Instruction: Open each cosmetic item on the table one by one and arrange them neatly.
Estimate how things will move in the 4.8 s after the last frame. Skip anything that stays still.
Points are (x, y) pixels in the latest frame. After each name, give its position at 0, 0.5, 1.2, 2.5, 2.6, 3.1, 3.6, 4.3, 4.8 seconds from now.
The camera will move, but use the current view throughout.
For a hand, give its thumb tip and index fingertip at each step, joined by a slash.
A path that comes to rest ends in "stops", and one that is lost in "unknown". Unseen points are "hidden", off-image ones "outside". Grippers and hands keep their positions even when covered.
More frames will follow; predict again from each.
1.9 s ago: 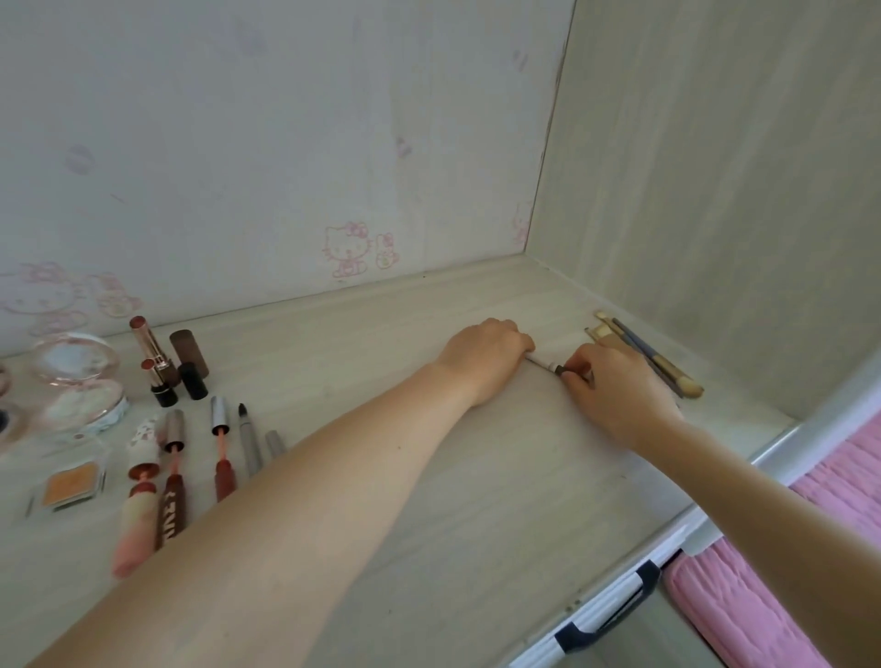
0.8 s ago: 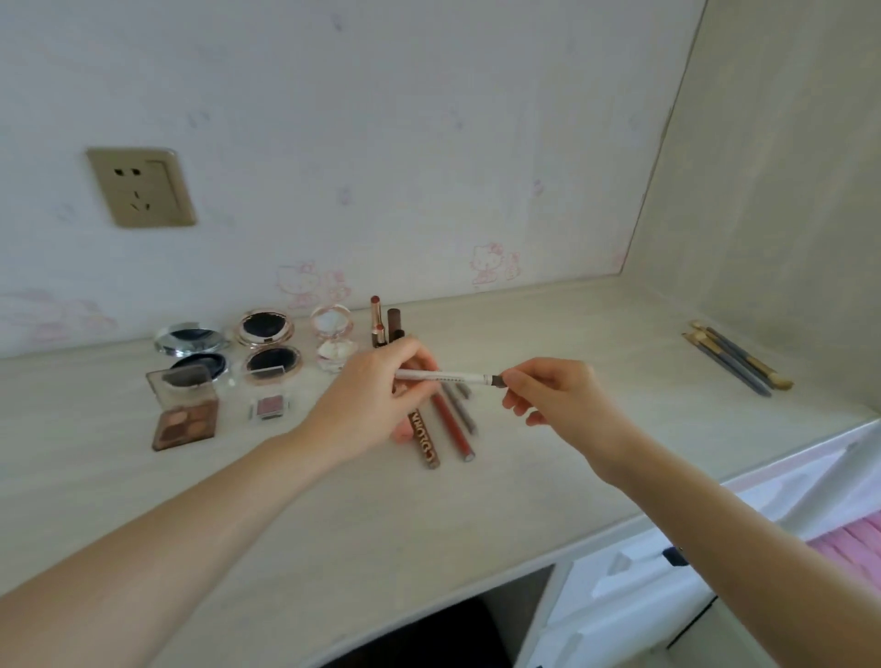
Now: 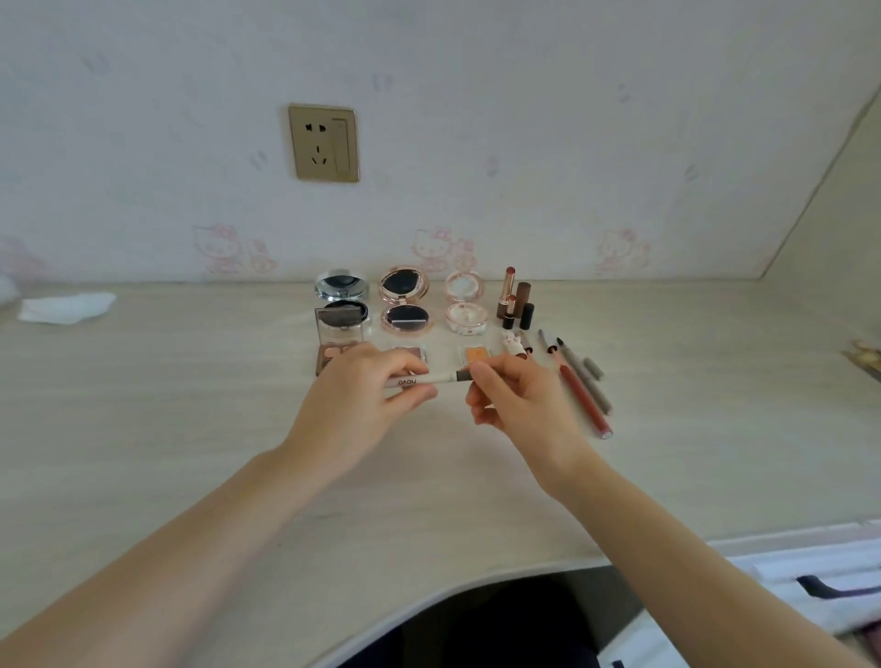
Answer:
white eyeliner pen: (417, 380) (446, 393) (432, 401) (419, 410) (416, 412) (425, 397) (455, 384) (596, 374) (647, 387)
dark gray eyeliner cap: (465, 375) (467, 390) (463, 398) (449, 405) (449, 406) (471, 391) (545, 373) (657, 356) (659, 380)
left hand: (436, 389)/(429, 375) (435, 403)/(448, 389) (437, 412)/(445, 397) (455, 412)/(406, 423) (453, 415)/(395, 427) (423, 402)/(432, 398) (455, 398)/(467, 370) (640, 426)/(617, 354) (673, 421)/(659, 378)
right hand: (475, 366)/(458, 376) (475, 385)/(462, 389) (469, 394)/(458, 393) (460, 408)/(441, 396) (460, 409)/(442, 397) (473, 401)/(458, 381) (549, 382)/(533, 363) (672, 353)/(661, 349) (669, 384)/(650, 369)

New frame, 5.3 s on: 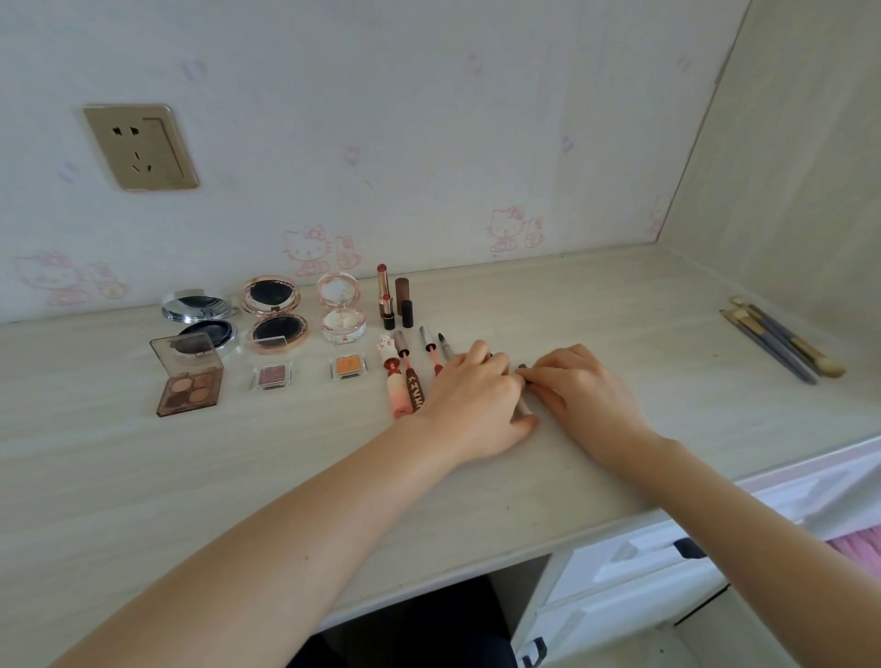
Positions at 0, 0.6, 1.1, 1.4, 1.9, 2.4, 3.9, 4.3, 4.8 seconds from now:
white eyeliner pen: (520, 405) (472, 353) (471, 350) (468, 347) (475, 364) stops
dark gray eyeliner cap: (523, 370) (520, 369) (488, 355) stops
bunch of two gray-handled makeup brushes: (789, 337) (789, 337) (789, 337) (789, 337) (789, 337) (789, 337) (833, 332) (824, 327) (826, 341)
left hand: (538, 409)/(517, 386) (518, 407)/(500, 403) (501, 375)/(497, 377) (496, 375)/(493, 374) (573, 363)/(562, 364) (704, 358)/(700, 361) (702, 331)/(692, 322) (737, 311)/(722, 321) (747, 320)/(724, 316)
right hand: (534, 382)/(517, 372) (532, 375)/(520, 365) (503, 360)/(491, 353) (504, 359)/(490, 351) (629, 352)/(614, 338) (785, 348)/(770, 347) (829, 349)/(819, 349) (798, 327)/(822, 350) (808, 327)/(829, 354)

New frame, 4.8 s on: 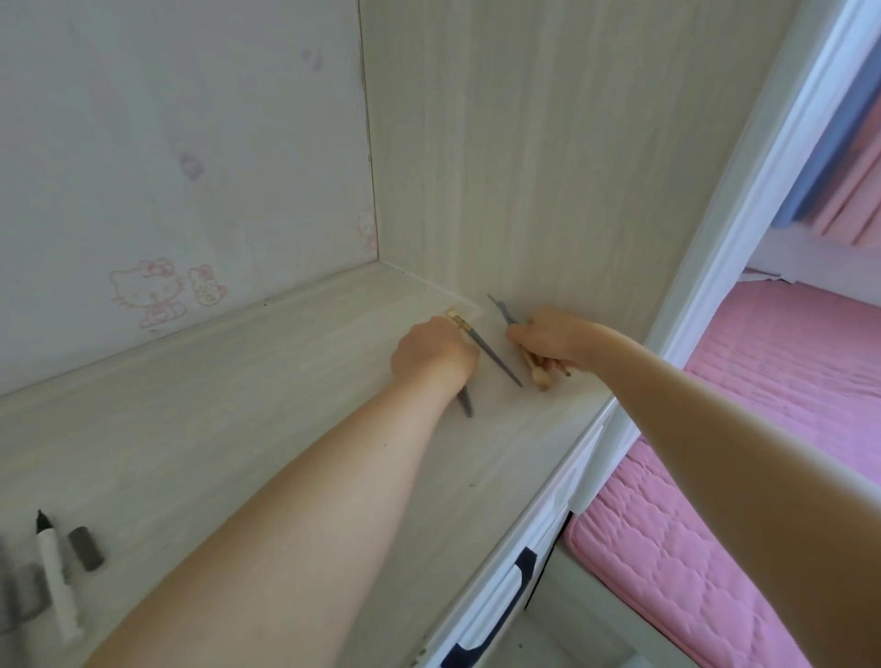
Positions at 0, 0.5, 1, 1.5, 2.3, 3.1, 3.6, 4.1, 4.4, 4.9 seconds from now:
bunch of three gray-handled makeup brushes: (471, 355) (485, 347) (430, 352) (187, 442) hidden hidden hidden hidden hidden hidden
bunch of two gray-handled makeup brushes: (524, 344) (538, 336) (521, 357) (355, 394) outside outside outside outside outside hidden
left hand: (459, 340)/(443, 337) (484, 336)/(459, 325) (448, 339)/(440, 360) (259, 403)/(244, 413) unknown
right hand: (510, 332)/(529, 357) (530, 329)/(524, 349) (518, 345)/(501, 354) (354, 359)/(319, 375) outside outside outside outside outside outside

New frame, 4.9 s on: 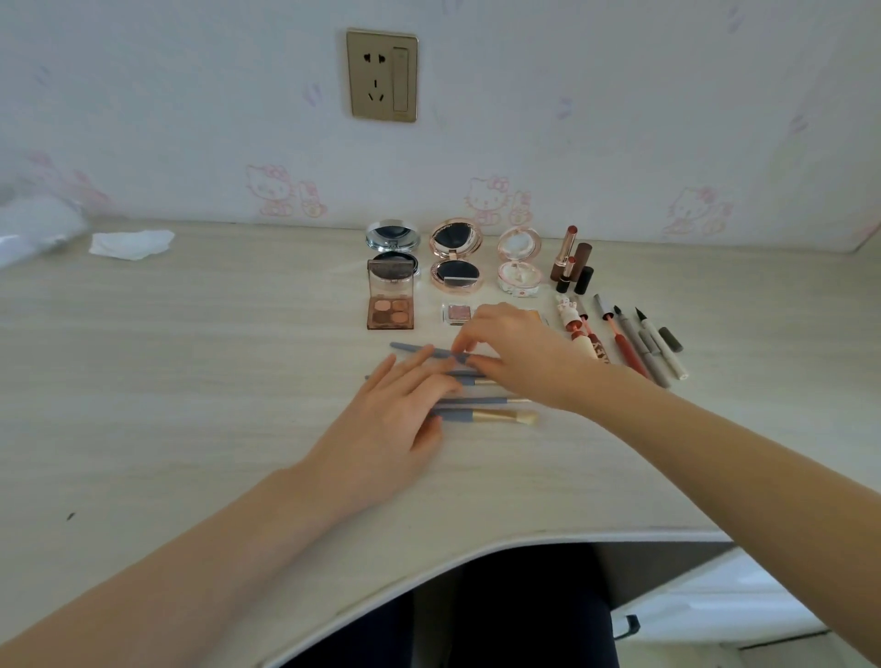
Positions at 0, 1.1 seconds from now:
bunch of three gray-handled makeup brushes: (463, 401) (451, 372)
left hand: (437, 412)/(463, 384) (428, 370)/(444, 331)
right hand: (466, 352)/(453, 349) (476, 372)/(471, 330)

